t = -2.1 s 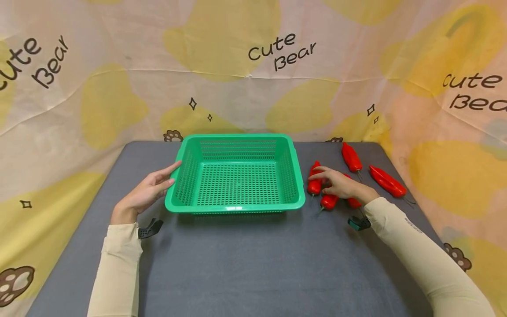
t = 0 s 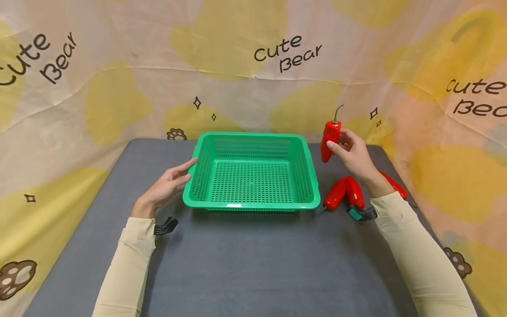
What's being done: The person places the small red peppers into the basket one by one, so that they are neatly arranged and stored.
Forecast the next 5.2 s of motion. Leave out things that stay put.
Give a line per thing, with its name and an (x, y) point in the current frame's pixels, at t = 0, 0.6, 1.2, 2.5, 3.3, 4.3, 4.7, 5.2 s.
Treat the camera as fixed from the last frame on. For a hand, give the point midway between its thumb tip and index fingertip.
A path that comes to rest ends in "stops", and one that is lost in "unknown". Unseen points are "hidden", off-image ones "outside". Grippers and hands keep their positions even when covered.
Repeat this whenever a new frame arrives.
small red pepper: (330, 140) (317, 139) (310, 137) (258, 146) (236, 153) (220, 173) (219, 177) (216, 179)
right hand: (325, 138) (314, 134) (307, 125) (253, 139) (229, 147) (215, 168) stops

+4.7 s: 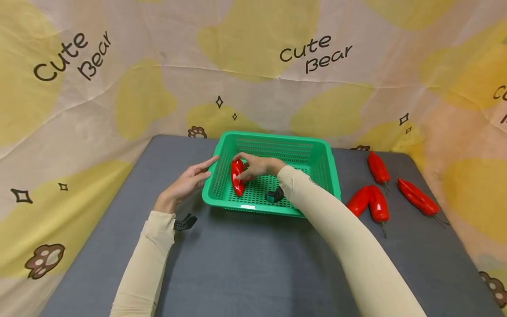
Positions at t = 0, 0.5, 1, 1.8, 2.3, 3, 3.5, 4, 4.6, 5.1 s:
right hand: (232, 170) (231, 170) (233, 165) (256, 146) (284, 146) (326, 157) (349, 171) (352, 188) (351, 198) (356, 195)

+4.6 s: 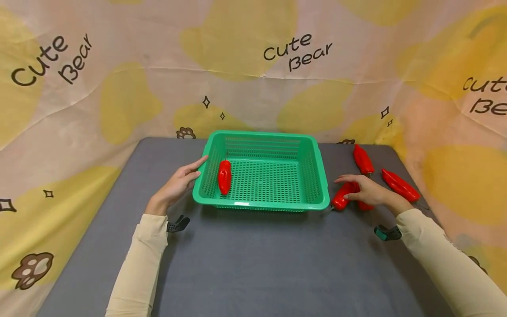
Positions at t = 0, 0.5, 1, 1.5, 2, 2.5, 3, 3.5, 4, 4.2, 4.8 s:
small red pepper: (343, 196) (346, 194) (345, 185) (343, 186) (350, 187) (352, 177) (352, 167) (346, 148) (328, 140) (320, 139) (298, 139)
right hand: (337, 190) (342, 188) (348, 188) (343, 180) (341, 183) (343, 171) (345, 159) (341, 141) (323, 132) (314, 132) (294, 133)

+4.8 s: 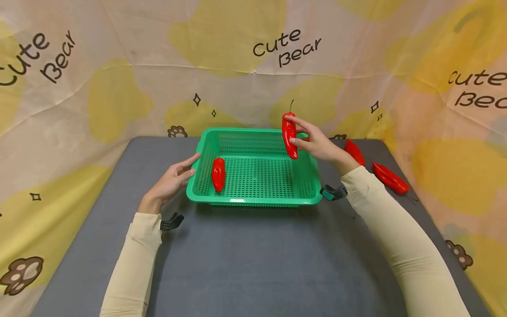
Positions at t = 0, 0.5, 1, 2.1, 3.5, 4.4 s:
small red pepper: (289, 136) (278, 134) (269, 131) (251, 141) (239, 149) (233, 162)
right hand: (285, 129) (274, 128) (265, 126) (245, 135) (234, 143) (230, 158)

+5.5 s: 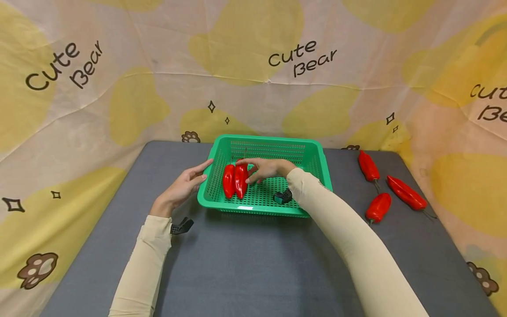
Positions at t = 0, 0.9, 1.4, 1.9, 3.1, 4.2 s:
right hand: (237, 174) (237, 173) (242, 166) (251, 160) (295, 161) (338, 175)

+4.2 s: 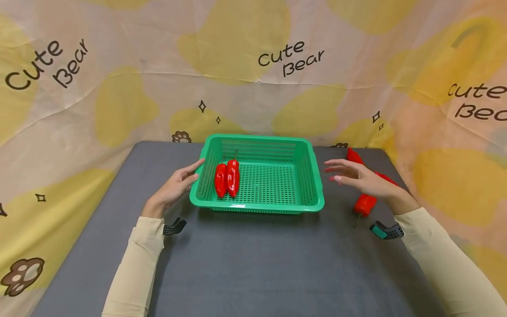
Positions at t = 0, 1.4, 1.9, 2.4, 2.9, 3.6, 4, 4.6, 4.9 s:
small red pepper: (366, 203) (366, 204) (365, 202) (366, 193) (368, 195) (366, 193) (358, 182) (342, 170) (334, 164)
right hand: (328, 172) (363, 203) (363, 200) (363, 189) (361, 193) (360, 188) (355, 177) (340, 163) (332, 158)

